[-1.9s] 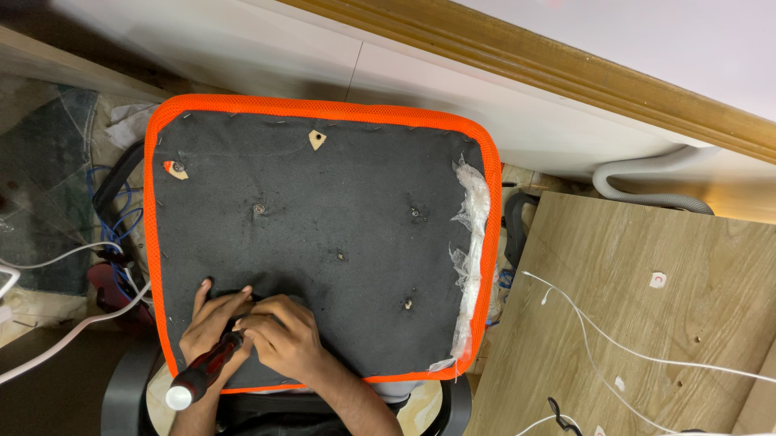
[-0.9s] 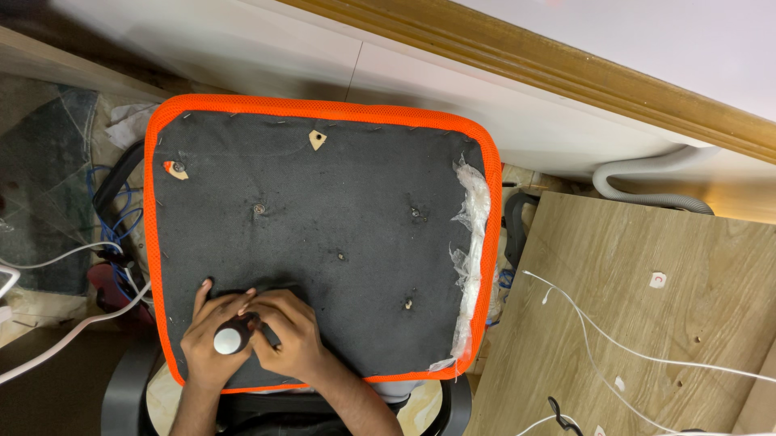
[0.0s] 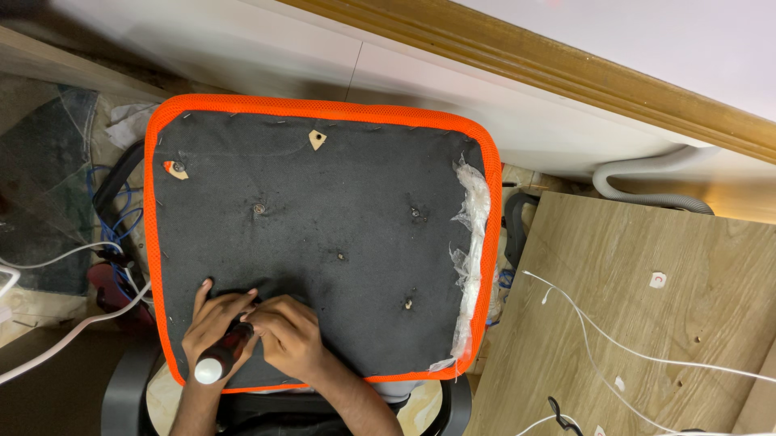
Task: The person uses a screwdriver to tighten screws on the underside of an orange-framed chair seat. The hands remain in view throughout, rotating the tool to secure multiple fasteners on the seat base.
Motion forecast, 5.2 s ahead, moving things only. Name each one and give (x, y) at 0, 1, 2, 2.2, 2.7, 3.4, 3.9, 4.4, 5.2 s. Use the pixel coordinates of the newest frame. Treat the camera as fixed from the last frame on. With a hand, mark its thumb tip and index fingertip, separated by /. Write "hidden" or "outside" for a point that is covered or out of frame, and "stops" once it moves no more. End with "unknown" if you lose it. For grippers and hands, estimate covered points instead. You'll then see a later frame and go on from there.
red and black screwdriver: (228, 346) (219, 359) (234, 338) (243, 344) (228, 341) (242, 341) (241, 337) (239, 352) (234, 353)

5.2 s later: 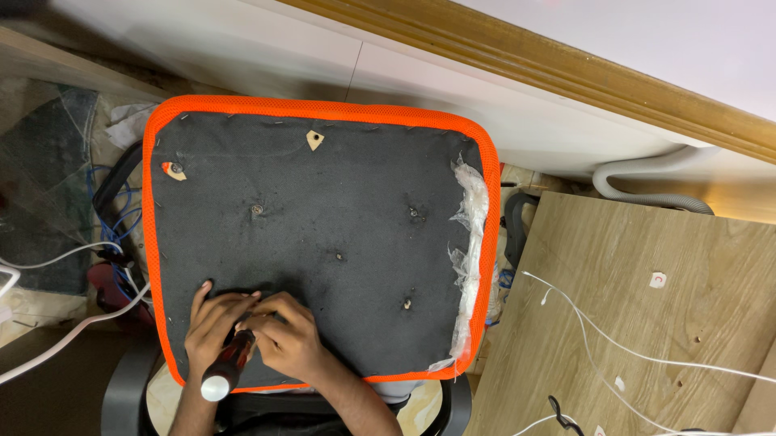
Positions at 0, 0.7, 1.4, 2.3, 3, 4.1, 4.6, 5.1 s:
red and black screwdriver: (234, 354) (237, 349) (231, 341) (244, 342) (256, 355) (292, 302) (247, 350) (201, 371)
orange-edged chair seat: (319, 242) (319, 242) (319, 242) (319, 242) (318, 244) (293, 240) stops
left hand: (261, 321)/(253, 297) (265, 321)/(255, 301) (263, 321)/(256, 299) (258, 316)/(256, 294) (261, 317)/(260, 297) (261, 327)/(245, 322) (198, 329)/(198, 321) (186, 329)/(186, 318)
right hand: (252, 321)/(248, 325) (256, 317)/(248, 322) (256, 322)/(244, 321) (251, 325)/(247, 322) (253, 327)/(245, 319) (265, 307)/(269, 304) (249, 323)/(245, 326) (223, 331)/(234, 327)

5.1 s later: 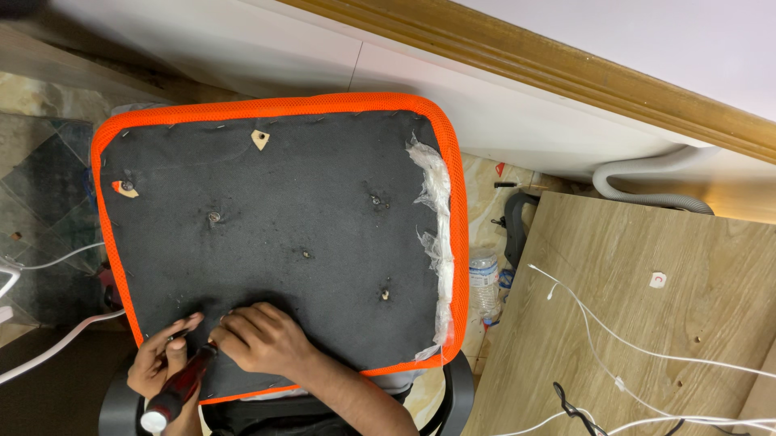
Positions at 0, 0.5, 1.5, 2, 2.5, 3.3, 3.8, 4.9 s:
red and black screwdriver: (190, 374) (265, 335) (460, 268) (442, 314) (413, 338) (471, 343) (462, 340) (425, 345)
left hand: (177, 332)/(178, 321) (216, 327)/(215, 321) (280, 344)/(288, 335) (292, 346)/(306, 337) (290, 342)/(302, 334) (372, 308)/(368, 278) (383, 299)/(384, 274) (371, 304)/(383, 294)
right hand: (213, 334)/(223, 330) (237, 332)/(252, 325) (414, 278)/(422, 274) (411, 299)/(413, 302) (394, 307)/(395, 314) (430, 315)/(436, 313) (422, 319)/(428, 314) (391, 313)/(400, 315)

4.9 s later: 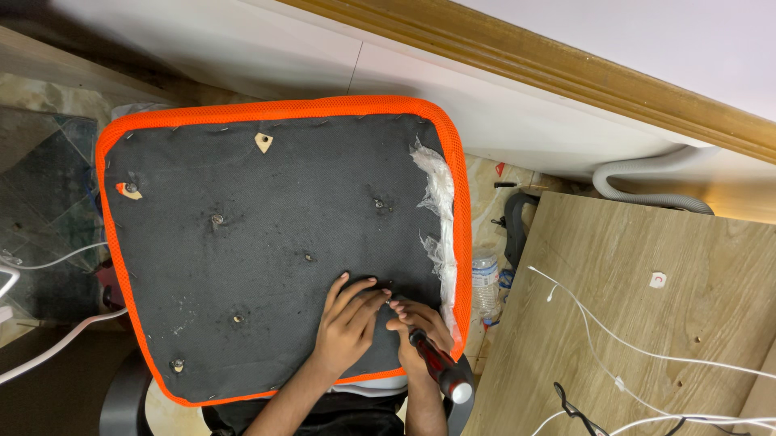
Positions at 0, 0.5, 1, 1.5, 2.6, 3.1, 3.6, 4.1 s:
red and black screwdriver: (426, 348) (417, 326) (425, 326) (404, 301) (440, 337) (430, 340) (438, 337) (429, 337)
left hand: (372, 306)/(384, 296) (379, 308)/(386, 298) (379, 307)/(385, 297) (381, 309)/(385, 296) (381, 305)/(385, 291) (386, 303)/(389, 289) stops
right hand: (392, 315)/(401, 317) (386, 313)/(387, 314) (396, 310)/(396, 306) (379, 306)/(394, 301) (407, 311)/(407, 310) stops

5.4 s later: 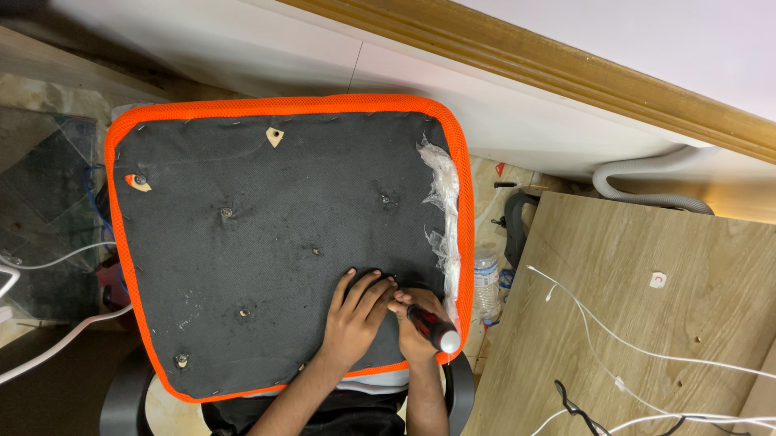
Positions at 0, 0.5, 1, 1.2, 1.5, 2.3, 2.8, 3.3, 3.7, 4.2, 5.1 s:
red and black screwdriver: (422, 319) (429, 330) (428, 327) (437, 316) (425, 332) (440, 322) (437, 316) (441, 316) (438, 323) (427, 323) (437, 316)
left hand: (387, 302)/(391, 287) (388, 304)/(391, 288) (388, 302)/(391, 285) (389, 301)/(390, 288) (388, 303)/(391, 287) (391, 300)/(391, 288) (391, 302)/(390, 290) (390, 301)/(390, 289) (388, 303)/(390, 287) (387, 309)/(391, 289) (333, 324)/(313, 274)

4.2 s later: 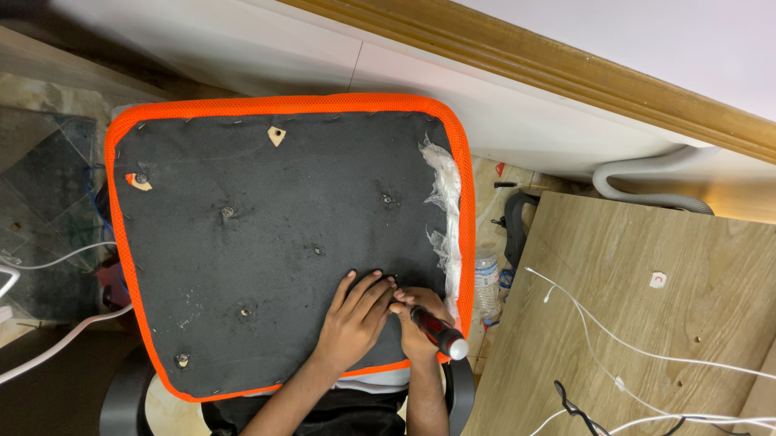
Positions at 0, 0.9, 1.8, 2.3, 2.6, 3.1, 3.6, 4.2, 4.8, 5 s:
red and black screwdriver: (428, 322) (438, 316) (448, 307) (448, 304) (434, 318) (442, 313) (447, 305) (439, 315) (458, 314) (454, 313)
left hand: (388, 309)/(392, 288) (334, 323)/(314, 273) (333, 322)/(314, 274) unknown
right hand: (397, 301)/(409, 297) (411, 300)/(415, 292) (415, 304)/(419, 288) (414, 301)/(419, 291) (402, 299)/(416, 299) (411, 300)/(414, 292) (413, 299)/(417, 290) (406, 297)/(417, 297) (420, 297)/(429, 283) (417, 298)/(423, 289)

